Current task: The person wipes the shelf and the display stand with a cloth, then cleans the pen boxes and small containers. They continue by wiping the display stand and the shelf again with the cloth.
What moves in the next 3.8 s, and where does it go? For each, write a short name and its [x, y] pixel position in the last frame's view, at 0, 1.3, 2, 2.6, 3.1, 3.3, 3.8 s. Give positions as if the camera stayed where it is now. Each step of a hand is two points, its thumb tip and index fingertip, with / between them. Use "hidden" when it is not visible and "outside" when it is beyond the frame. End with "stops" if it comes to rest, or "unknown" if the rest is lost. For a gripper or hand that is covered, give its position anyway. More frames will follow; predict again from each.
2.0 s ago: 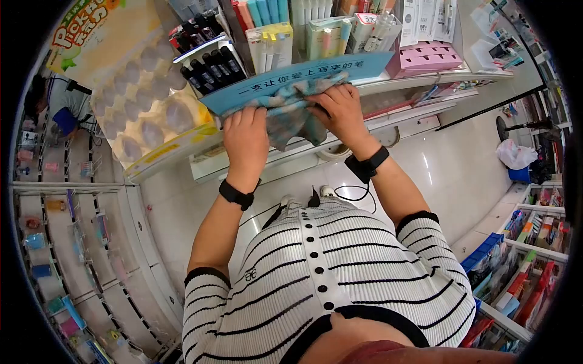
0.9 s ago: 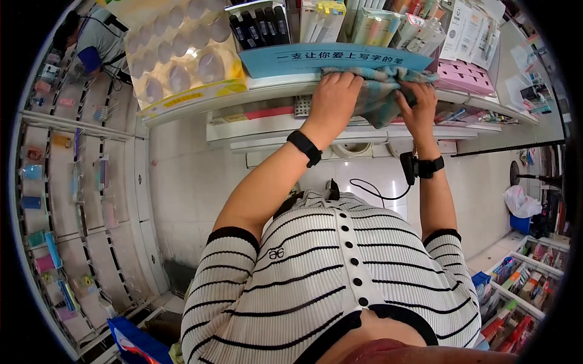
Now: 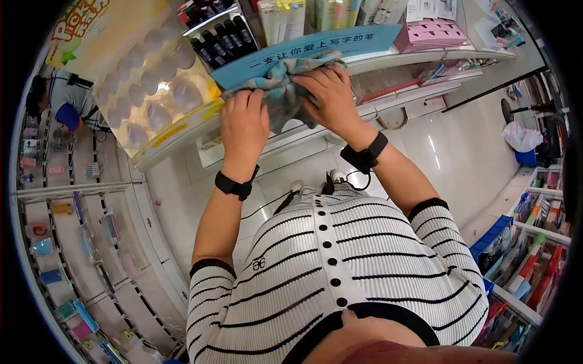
grey and blue striped cloth: [284, 88] [330, 78] [374, 98] [331, 99] [295, 86] [304, 85] [301, 86]
left hand: [264, 108]/[261, 92] [302, 119]/[281, 108] [333, 127]/[331, 116] [274, 109]/[262, 100] [239, 94]/[232, 85] [273, 100]/[275, 88] [286, 96]/[288, 76]
right hand: [307, 98]/[295, 79] [386, 81]/[398, 69] [434, 93]/[434, 84] [386, 78]/[391, 69] [347, 73]/[345, 62] [353, 75]/[344, 63] [321, 86]/[317, 67]

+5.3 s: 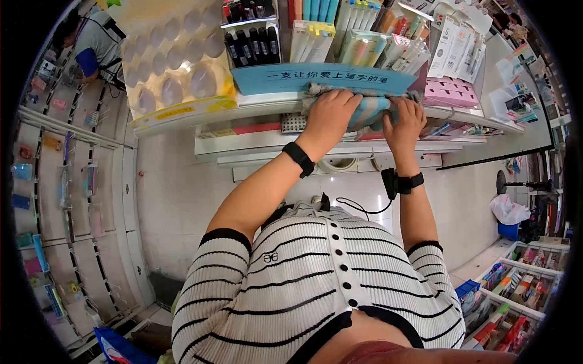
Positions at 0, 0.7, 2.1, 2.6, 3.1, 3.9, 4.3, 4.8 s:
grey and blue striped cloth: [369, 107] [308, 108] [292, 108] [318, 105] stops
left hand: [346, 112]/[360, 99] [278, 113]/[282, 95] [255, 112]/[258, 103] [280, 115]/[289, 98] stops
right hand: [386, 116]/[392, 98] [342, 115]/[339, 93] [327, 114]/[316, 93] [352, 111]/[347, 98] [350, 112]/[346, 97] [351, 113]/[346, 97] [350, 112]/[346, 97] [356, 112]/[349, 99]

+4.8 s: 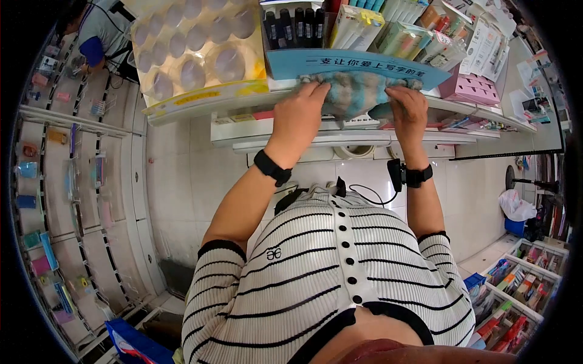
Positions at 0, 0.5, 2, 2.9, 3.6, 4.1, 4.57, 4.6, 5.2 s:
grey and blue striped cloth: [355, 94] [413, 119] [420, 133] [404, 133] [388, 143] [366, 123] [342, 93] stops
left hand: [317, 102]/[325, 86] [292, 80]/[253, 46] [341, 136]/[352, 129] [372, 148]/[367, 132] [354, 150]/[371, 137] [316, 136]/[332, 119] [288, 104]/[297, 85] stops
right hand: [391, 104]/[387, 90] [435, 112]/[455, 92] [437, 139]/[440, 123] [439, 142]/[438, 130] [415, 158]/[417, 139] [396, 139]/[406, 116] [394, 102]/[387, 88] [394, 102]/[387, 88] [383, 104]/[378, 90]

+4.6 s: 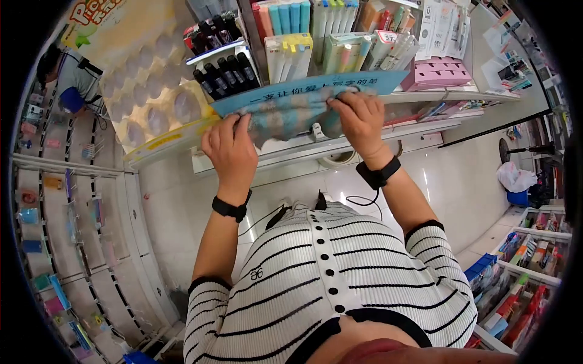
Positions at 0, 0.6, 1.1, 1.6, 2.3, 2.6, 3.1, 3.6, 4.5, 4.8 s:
grey and blue striped cloth: [290, 116] [293, 115] [292, 114] [297, 115] [335, 78] [340, 61] [335, 64] [338, 72] [339, 79] [322, 67]
left hand: [243, 133]/[247, 114] [246, 132]/[250, 116] [251, 131]/[253, 112] [259, 132]/[257, 113] [268, 69]/[280, 44] [283, 42]/[290, 22] [279, 52]/[290, 27] [275, 49]/[295, 33] [273, 119]/[282, 93] [271, 124]/[267, 98]
right hand: [346, 109]/[333, 98] [337, 113]/[327, 101] [338, 113]/[330, 99] [349, 110]/[338, 100] [398, 97]/[395, 87] [399, 86]/[396, 71] [387, 94]/[385, 77] [386, 100]/[382, 86] [394, 60]/[388, 50] [375, 41]/[363, 25]

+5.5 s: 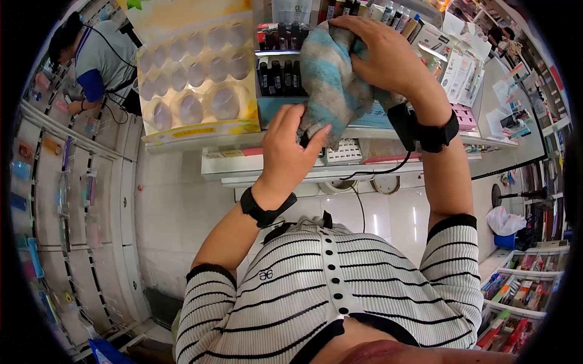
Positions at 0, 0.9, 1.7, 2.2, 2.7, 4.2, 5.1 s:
grey and blue striped cloth: [332, 80] [361, 93] [371, 84] [375, 89] [391, 150] [317, 135] [325, 135]
left hand: [326, 129]/[308, 110] [327, 149]/[320, 127] [363, 138]/[349, 115] [366, 143]/[355, 123] [328, 170]/[340, 145] [285, 139]/[292, 123] [289, 141]/[295, 122]
right hand: [353, 50]/[335, 20] [403, 76]/[388, 55] [390, 58]/[382, 31] [398, 58]/[387, 36] [428, 151]/[439, 132] [352, 144]/[347, 126] [359, 145]/[354, 127]

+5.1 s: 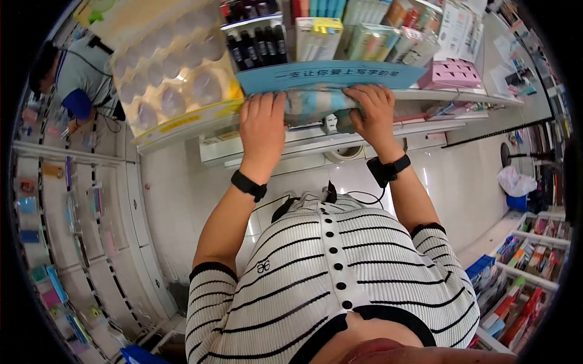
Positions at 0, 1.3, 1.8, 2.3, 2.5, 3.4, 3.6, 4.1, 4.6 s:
grey and blue striped cloth: [317, 103] [360, 99] [332, 103] [317, 103] [333, 103] [360, 101] stops
left hand: [280, 116]/[281, 94] [323, 105]/[333, 87] [292, 106]/[302, 92] [282, 115]/[284, 95] [296, 112]/[300, 92] [327, 107]/[334, 88] stops
right hand: [356, 110]/[348, 91] [394, 99]/[393, 87] [366, 106]/[369, 87] [350, 109]/[349, 89] [367, 108]/[366, 88] [388, 102]/[392, 88] stops

